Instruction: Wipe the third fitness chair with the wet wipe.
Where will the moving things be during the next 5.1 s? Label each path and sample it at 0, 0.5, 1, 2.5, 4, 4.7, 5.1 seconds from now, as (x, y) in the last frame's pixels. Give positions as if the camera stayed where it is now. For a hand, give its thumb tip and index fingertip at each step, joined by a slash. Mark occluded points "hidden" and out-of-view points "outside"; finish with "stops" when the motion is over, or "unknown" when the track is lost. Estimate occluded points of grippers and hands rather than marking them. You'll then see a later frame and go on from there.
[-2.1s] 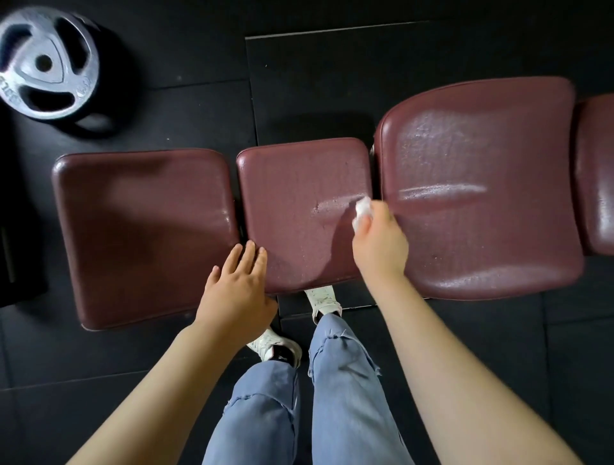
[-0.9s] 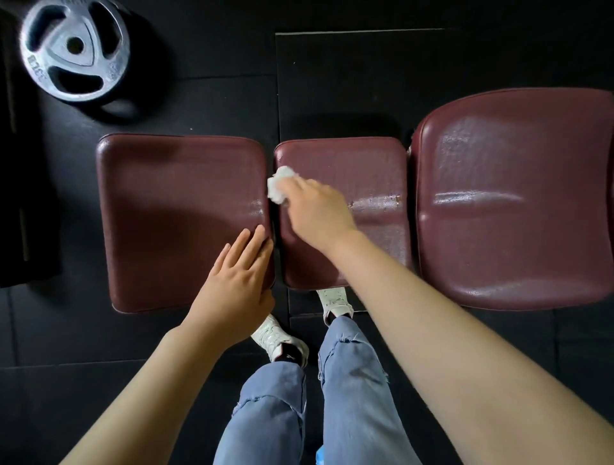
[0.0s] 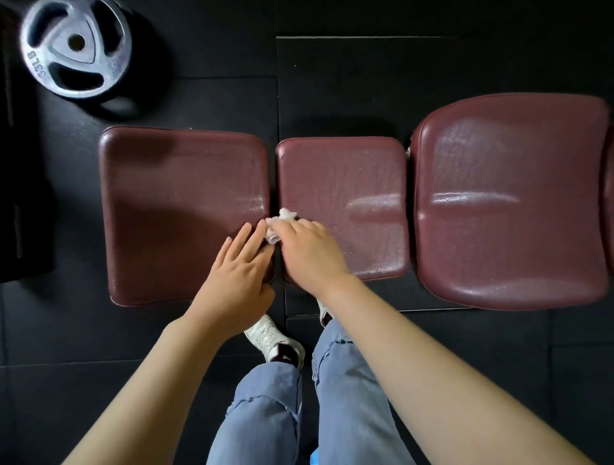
white wet wipe: (279, 224) (303, 241) (303, 260) (421, 230) outside (493, 93) (563, 97)
left hand: (265, 281)/(275, 230) (266, 282)/(278, 234) (265, 282)/(275, 235) (349, 259)/(343, 223) (554, 222)/(570, 212) (451, 193)/(443, 169) (444, 195)/(434, 167)
right hand: (291, 242)/(274, 229) (321, 265)/(308, 254) (318, 283)/(305, 275) (428, 225)/(424, 219) outside (504, 106)/(485, 100) (583, 114)/(559, 93)

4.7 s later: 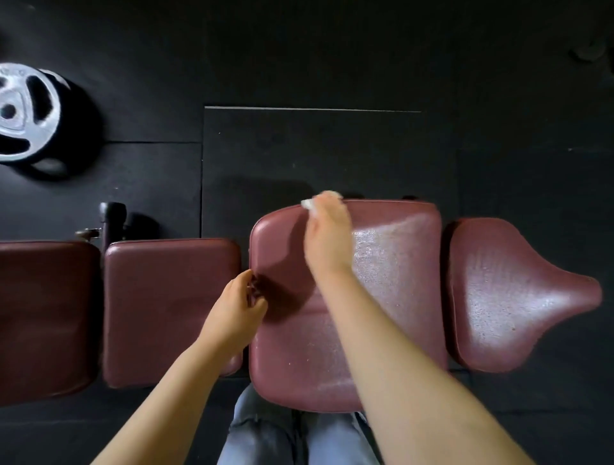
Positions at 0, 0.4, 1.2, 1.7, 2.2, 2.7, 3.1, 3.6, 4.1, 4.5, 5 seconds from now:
white wet wipe: (310, 204) (382, 206) (444, 220) (247, 267) (395, 236) (440, 277) (247, 292) (297, 282) (432, 314) (363, 313) (251, 340)
left hand: (260, 300)/(265, 272) (257, 301)/(262, 268) (244, 314)/(245, 285) (248, 327)/(249, 294) (256, 336)/(253, 294) (256, 336)/(252, 295) (245, 348)/(265, 314) (243, 382)/(251, 341) (245, 396)/(253, 350) (245, 417)/(252, 362) (245, 410)/(249, 360)
right hand: (318, 217)/(307, 208) (397, 224)/(379, 202) (451, 247)/(441, 226) (256, 276)/(236, 265) (391, 259)/(392, 234) (443, 297)/(431, 276) (254, 310)/(244, 295) (302, 305)/(293, 287) (423, 338)/(420, 315) (378, 339)/(361, 312) (263, 361)/(247, 345)

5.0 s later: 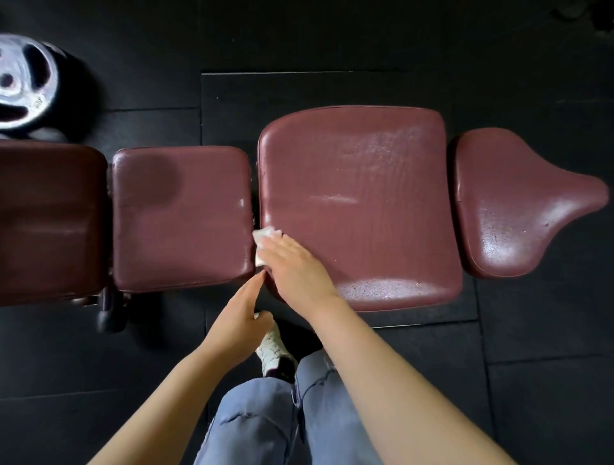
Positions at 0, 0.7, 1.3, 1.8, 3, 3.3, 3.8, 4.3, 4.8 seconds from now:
white wet wipe: (265, 242) (264, 266) (319, 250) (452, 288) (318, 309) (425, 294) (391, 307) (273, 283) (264, 122)
left hand: (262, 314)/(263, 267) (268, 317)/(273, 278) (266, 327)/(273, 282) (270, 321)/(273, 282) (268, 298)/(270, 281) (270, 302)/(268, 282) (268, 307)/(266, 280) (243, 288)/(248, 260) (236, 276)/(246, 246)
right hand: (279, 260)/(261, 249) (285, 288)/(262, 278) (327, 280)/(312, 270) (444, 314)/(439, 289) (348, 322)/(326, 318) (462, 315)/(431, 299) (404, 304)/(388, 291) (280, 287)/(280, 281) (277, 117)/(274, 108)

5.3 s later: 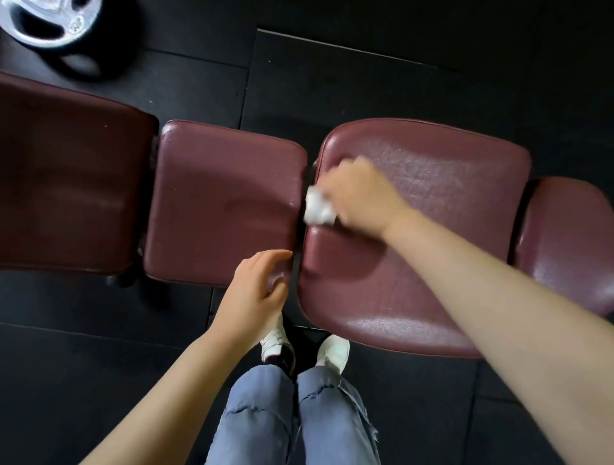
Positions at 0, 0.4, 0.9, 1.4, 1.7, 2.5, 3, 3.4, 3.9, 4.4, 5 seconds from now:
white wet wipe: (319, 206) (327, 303) (345, 260) (383, 122) (373, 320) (405, 219) (413, 323) (438, 174) (475, 142) (482, 242) (481, 270)
left hand: (274, 281)/(290, 253) (293, 282)/(301, 242) (316, 289)/(313, 244) (316, 298)/(315, 242) (318, 293)/(312, 247) (336, 295)/(335, 248) (343, 298)/(350, 253) (357, 297)/(367, 252) (369, 296)/(384, 262) (390, 303)/(405, 270) (400, 311)/(414, 278)
right hand: (337, 199)/(326, 202) (355, 310)/(345, 313) (367, 278)/(365, 280) (405, 140)/(402, 127) (392, 343)/(386, 341) (421, 231)/(418, 228) (429, 347)/(427, 344) (454, 199)/(453, 185) (486, 146)/(490, 141) (492, 239)/(494, 245) (487, 276)/(488, 279)

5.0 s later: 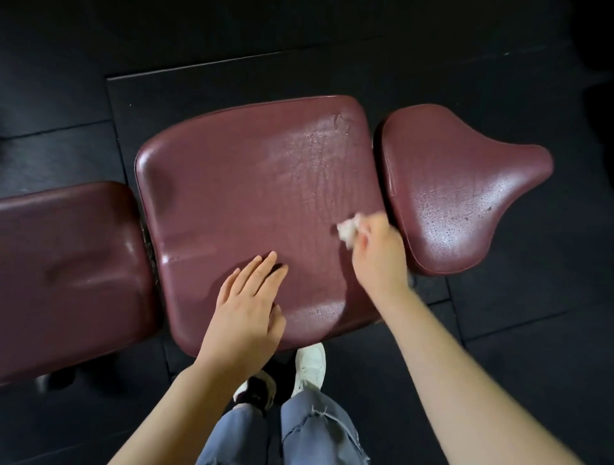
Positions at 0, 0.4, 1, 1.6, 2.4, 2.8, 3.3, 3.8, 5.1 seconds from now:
white wet wipe: (351, 229) (343, 171) (331, 85) (375, 223) (394, 283) (334, 322) outside hidden outside
left hand: (273, 308)/(283, 266) (274, 307)/(283, 267) (276, 313)/(280, 268) (280, 302)/(286, 253) (284, 303)/(285, 254) (276, 309)/(282, 263) (363, 458)/(381, 385) unknown
right hand: (359, 233)/(361, 235) (360, 188)/(361, 178) (345, 78)/(348, 76) (385, 225)/(387, 226) (403, 298)/(403, 295) (341, 345)/(336, 325) outside unknown

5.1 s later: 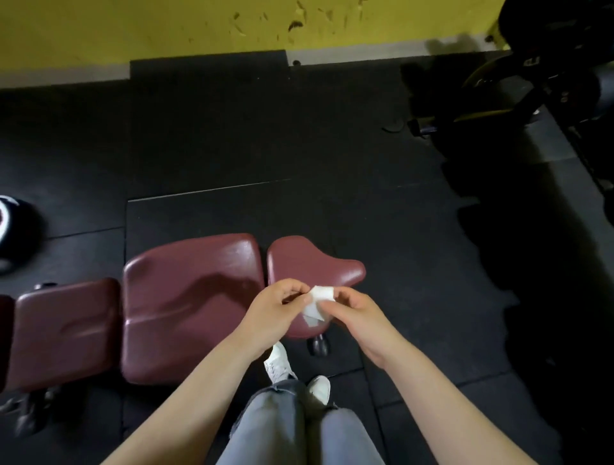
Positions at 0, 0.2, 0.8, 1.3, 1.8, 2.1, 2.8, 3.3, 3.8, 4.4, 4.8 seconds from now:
white wet wipe: (319, 304) (312, 281) (278, 320) (267, 238) (269, 257) (297, 327) (309, 324) (309, 304) (304, 250) (309, 248) (322, 272)
left hand: (308, 297)/(314, 296) (288, 287)/(288, 285) (259, 306)/(261, 297) (258, 314)/(260, 303) (258, 315)/(260, 302) (265, 312)/(264, 299) (276, 306)/(273, 287) (283, 309)/(274, 286) (287, 308)/(276, 285) stops
right hand: (321, 305)/(315, 297) (315, 279)/(322, 284) (288, 316)/(282, 315) (276, 237)/(272, 236) (280, 255)/(274, 257) (312, 321)/(304, 327) (324, 323)/(316, 324) (319, 302)/(310, 305) (315, 254)/(308, 250) (319, 251)/(315, 250) (329, 270)/(329, 273)

